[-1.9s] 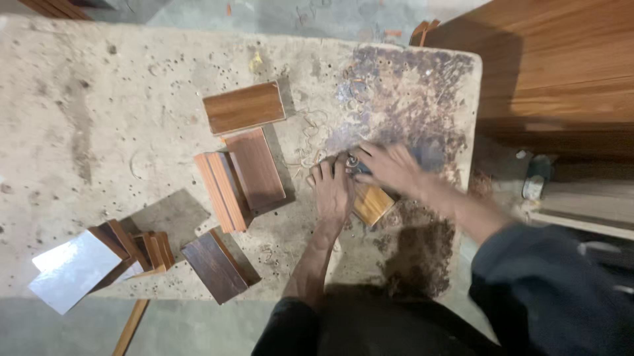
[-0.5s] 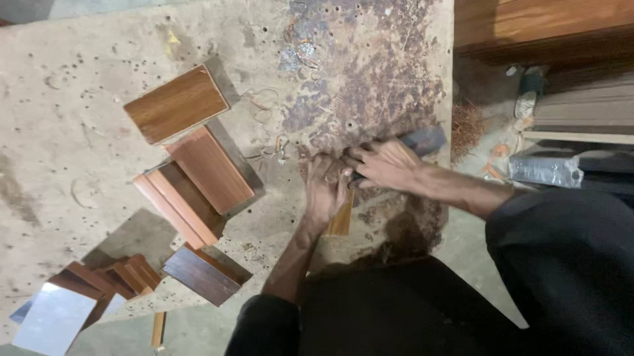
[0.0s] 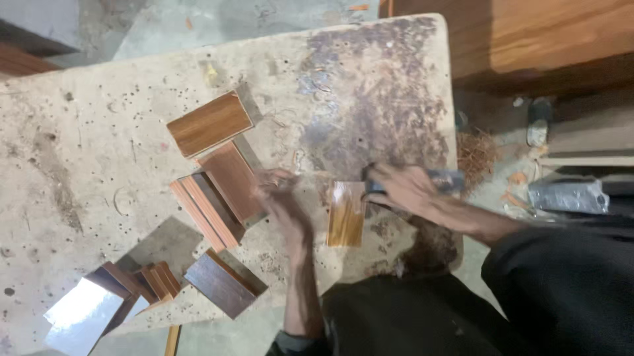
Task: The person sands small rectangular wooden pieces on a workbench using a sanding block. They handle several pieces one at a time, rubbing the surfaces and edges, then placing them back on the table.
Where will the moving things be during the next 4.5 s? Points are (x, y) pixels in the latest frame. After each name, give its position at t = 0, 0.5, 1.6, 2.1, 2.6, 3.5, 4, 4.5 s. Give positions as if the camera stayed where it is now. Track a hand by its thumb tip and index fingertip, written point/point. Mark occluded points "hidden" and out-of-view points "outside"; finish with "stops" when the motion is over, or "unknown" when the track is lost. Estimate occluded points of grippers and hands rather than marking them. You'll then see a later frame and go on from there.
golden-brown wood-grain block: (347, 214) (360, 201) (341, 205) (344, 194) (349, 200) (364, 192) (356, 154) (390, 151)
dark flat metal scraping tool: (414, 181) (427, 240) (417, 188) (399, 155) (413, 241) (389, 234) (396, 206) (423, 209)
left hand: (277, 184)/(271, 181) (376, 185)/(376, 171) (373, 191)/(366, 166) (374, 200)/(358, 161) (317, 184)/(320, 175) (355, 250)/(359, 241) (346, 185)/(335, 165) (309, 166)/(306, 152)
right hand: (368, 198)/(374, 167) (385, 234)/(403, 199) (374, 200)/(373, 171) (374, 185)/(363, 175) (390, 227)/(399, 198) (388, 203)/(379, 207) (378, 190)/(400, 176) (414, 182)/(407, 175)

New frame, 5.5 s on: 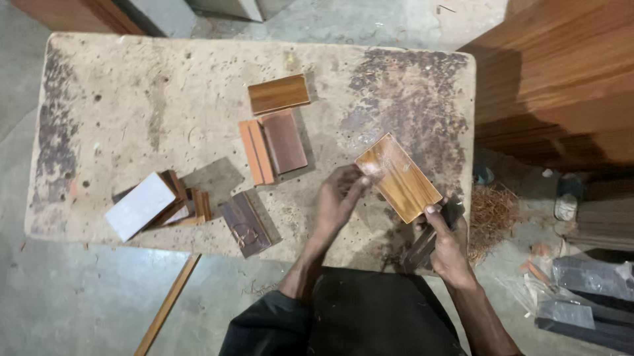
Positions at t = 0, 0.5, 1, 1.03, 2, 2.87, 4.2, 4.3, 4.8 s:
golden-brown wood-grain block: (398, 178) (403, 176) (358, 212) (342, 208) (134, 177) (136, 172) (151, 193) stops
dark flat metal scraping tool: (432, 237) (432, 237) (411, 236) (412, 235) (406, 242) (410, 249) (407, 246) (404, 246) (429, 261)
left hand: (362, 181)/(357, 170) (348, 195)/(352, 187) (353, 231)/(344, 187) (342, 228)/(328, 186) (138, 190)/(120, 174) (125, 193)/(121, 182) (192, 198)/(187, 185) (253, 177)/(236, 169) (245, 163)/(247, 158)
right hand: (427, 207)/(426, 206) (432, 209)/(435, 199) (399, 212)/(396, 206) (400, 210)/(398, 203) (385, 221)/(387, 207) (390, 230)/(390, 213) (386, 224)/(394, 214) (381, 222)/(389, 212) (413, 231)/(416, 221)

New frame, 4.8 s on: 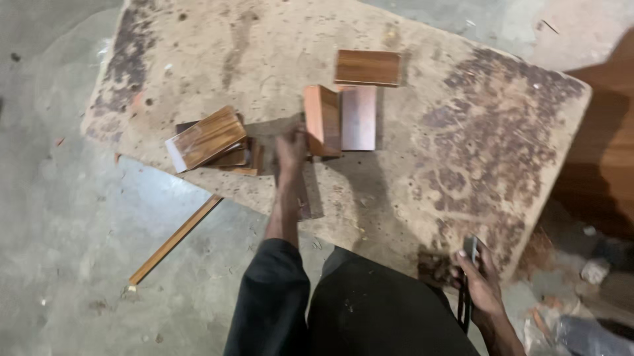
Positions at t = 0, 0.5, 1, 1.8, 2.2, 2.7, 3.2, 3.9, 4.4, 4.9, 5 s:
dark flat metal scraping tool: (467, 284) (465, 275) (474, 277) (496, 285) (495, 283) (462, 242) (462, 226) (440, 188) (479, 263) (450, 252) (453, 239)
white-faced wooden block: (314, 121) (346, 108) (409, 208) (455, 238) (424, 217) (419, 207) (418, 209) (406, 203) (400, 202) (402, 198) (400, 194)
light tan wooden block: (331, 122) (348, 126) stops
left hand: (302, 130)/(305, 125) (360, 133)/(323, 107) (377, 231)/(392, 216) (446, 249)/(429, 209) (413, 224)/(430, 212) (417, 196)/(424, 185) (415, 203)/(426, 185) (382, 182)/(390, 185) (418, 195)/(424, 188) (419, 197)/(428, 181) (420, 196)/(427, 183)
right hand: (460, 250)/(462, 240) (458, 249)/(466, 227) (463, 254)/(475, 234) (477, 258)/(505, 243) (465, 257)/(497, 236) (424, 221)/(445, 206) (422, 215)/(437, 194) (414, 194)/(408, 187) (437, 243)/(460, 224) (420, 217)/(444, 209) (421, 213)/(446, 197)

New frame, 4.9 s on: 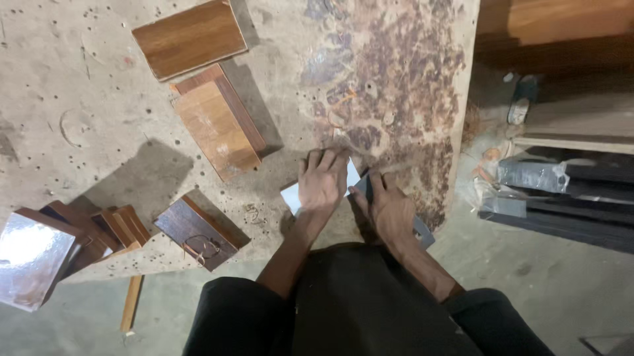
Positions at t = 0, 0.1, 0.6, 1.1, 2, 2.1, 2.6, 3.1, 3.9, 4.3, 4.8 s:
dark flat metal scraping tool: (393, 211) (391, 201) (392, 182) (408, 201) (349, 82) (370, 124) (396, 210) (396, 237) (393, 172) (361, 136) (460, 205)
white-faced wooden block: (321, 187) (318, 183) (314, 184) (331, 171) (324, 160) (329, 169) (337, 156) (322, 173) (304, 178) (304, 177) (334, 185)
left hand: (341, 166)/(344, 144) (342, 165)/(343, 146) (340, 158)/(340, 142) (322, 151)/(312, 137) (306, 131)/(289, 115) (306, 131)/(303, 127) (293, 119)/(291, 110) (345, 150)/(341, 132) (344, 174)/(342, 150) (319, 169)/(313, 159) (333, 204)/(327, 168)
right hand: (352, 184)/(373, 162) (350, 184)/(369, 156) (345, 172)/(357, 136) (360, 197)/(369, 169) (321, 139)/(304, 112) (327, 145)/(321, 110) (360, 211)/(360, 168) (362, 238)/(368, 205) (339, 174)/(349, 143) (328, 155)/(318, 137) (438, 189)/(453, 168)

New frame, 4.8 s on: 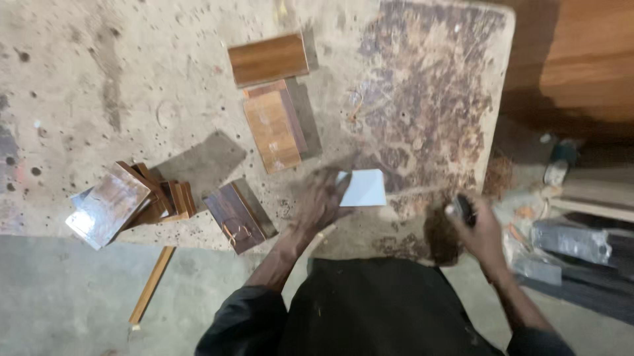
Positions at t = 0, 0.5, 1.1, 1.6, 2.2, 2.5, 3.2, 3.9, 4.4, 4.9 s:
dark flat metal scraping tool: (471, 222) (409, 220) (455, 209) (414, 224) (402, 210) (407, 176) (421, 174) (397, 161) (386, 163) (413, 193)
white-faced wooden block: (352, 188) (347, 179) (354, 179) (359, 172) (359, 181) (364, 182) (348, 170) (334, 171) (326, 171) (355, 167)
left hand: (349, 206)/(347, 172) (323, 172)/(323, 157) (377, 196)/(373, 178) (363, 152)/(359, 134) (357, 141)/(366, 128) (356, 151)/(362, 141) (354, 147)/(351, 136) (353, 158)/(356, 151) (348, 153)/(346, 140) (348, 133)/(343, 118)
right hand: (451, 204)/(467, 187) (364, 215)/(374, 195) (428, 185)/(451, 159) (376, 206)/(395, 186) (363, 169)/(386, 148) (368, 158)/(383, 135) (376, 176)/(387, 153) (360, 166)/(369, 141) (359, 170)/(360, 159) (369, 186)/(386, 156)

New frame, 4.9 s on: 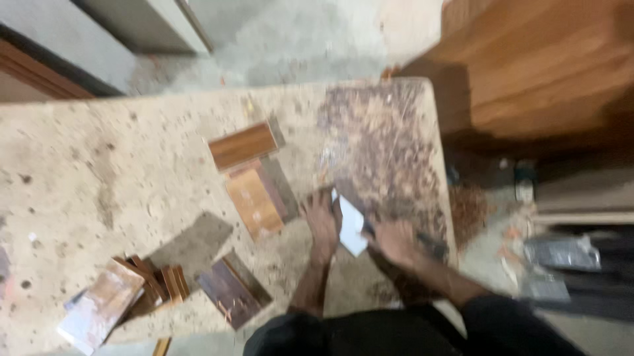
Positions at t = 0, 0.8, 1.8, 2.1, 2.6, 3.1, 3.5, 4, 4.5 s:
dark flat metal scraping tool: (404, 237) (391, 217) (376, 184) (381, 224) (378, 207) (374, 203) (411, 189) (458, 220) (415, 279)
white-faced wooden block: (347, 222) (348, 221) (329, 220) (316, 223) (316, 218) (316, 232) (321, 224) (163, 242) (115, 296)
left hand: (335, 193)/(328, 182) (329, 197)/(335, 184) (322, 194)/(304, 179) (324, 201)/(323, 188) (329, 205)/(323, 183) (335, 207)/(330, 193) (350, 243)/(331, 202) (138, 256)/(151, 257) (275, 194)/(245, 195)
right hand: (363, 238)/(372, 209) (347, 209)/(356, 189) (344, 209)/(341, 185) (346, 221)/(350, 201) (342, 209)/(344, 187) (343, 214)/(335, 189) (387, 168)/(387, 174) (432, 200)/(443, 194) (398, 277)/(394, 249)

